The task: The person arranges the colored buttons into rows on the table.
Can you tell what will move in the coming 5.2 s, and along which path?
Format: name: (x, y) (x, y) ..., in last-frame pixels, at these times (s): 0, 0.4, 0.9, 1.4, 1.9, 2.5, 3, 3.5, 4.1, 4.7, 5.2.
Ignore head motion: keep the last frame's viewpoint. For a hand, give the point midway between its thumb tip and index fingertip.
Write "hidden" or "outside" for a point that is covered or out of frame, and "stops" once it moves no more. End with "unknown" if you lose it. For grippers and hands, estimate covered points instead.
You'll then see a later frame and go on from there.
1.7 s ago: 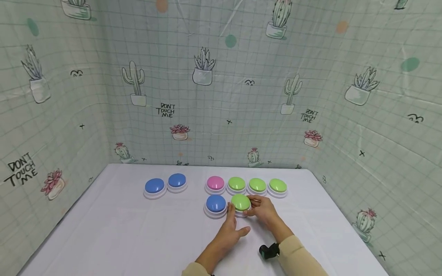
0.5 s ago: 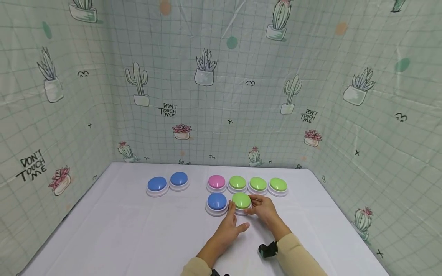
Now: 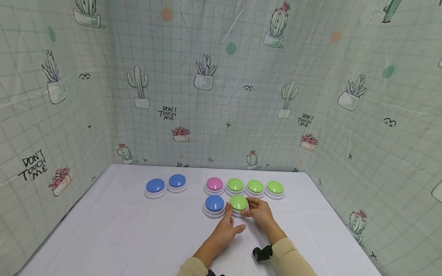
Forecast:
blue button with white base: (155, 188) (155, 188) (155, 188) (155, 188) (155, 187) (156, 187) (156, 192) (159, 200) (165, 210) (172, 214) (174, 216)
left hand: (239, 213) (238, 213) (226, 207) (183, 194) (157, 185) (157, 185) (159, 190) (160, 199) (162, 208) (167, 213) (168, 216)
right hand: (246, 204) (244, 202) (232, 188) (196, 197) (177, 209) (177, 211) (177, 210) (178, 211) stops

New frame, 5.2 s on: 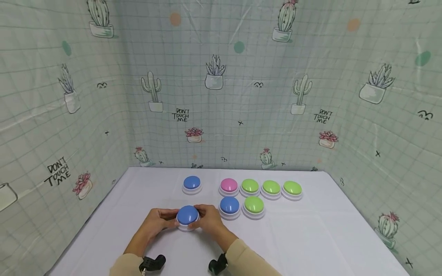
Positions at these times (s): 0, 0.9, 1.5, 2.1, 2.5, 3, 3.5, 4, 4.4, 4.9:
blue button with white base: (188, 217) (203, 230) (230, 231) (255, 230) (267, 226) (276, 219) (279, 213) (280, 208) stops
left hand: (183, 217) (196, 228) (223, 232) (245, 234) (260, 231) (272, 224) (277, 219) (279, 217) stops
right hand: (193, 214) (208, 227) (234, 229) (259, 228) (272, 224) (281, 218) (284, 211) (284, 207) stops

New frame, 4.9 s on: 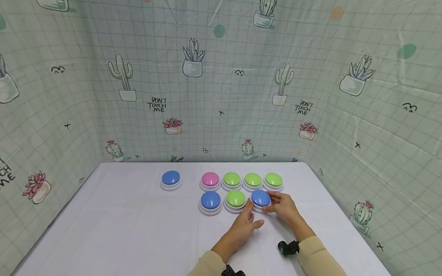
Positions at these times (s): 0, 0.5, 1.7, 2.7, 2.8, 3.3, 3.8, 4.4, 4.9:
right hand: (266, 199) (266, 199) (266, 199) (266, 189) (259, 185) (193, 187) (174, 192) (176, 190) (178, 189)

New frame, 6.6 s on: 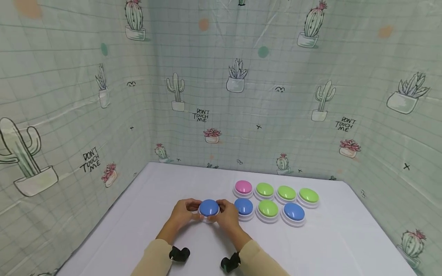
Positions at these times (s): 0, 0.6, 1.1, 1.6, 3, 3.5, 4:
blue button with white base: (209, 209) (220, 220) (229, 225) (251, 230) (304, 236) (316, 230) (322, 223)
left hand: (205, 209) (214, 219) (225, 223) (246, 228) (294, 233) (308, 231) (317, 227)
right hand: (214, 208) (224, 218) (234, 222) (255, 229) (307, 236) (319, 230) (326, 223)

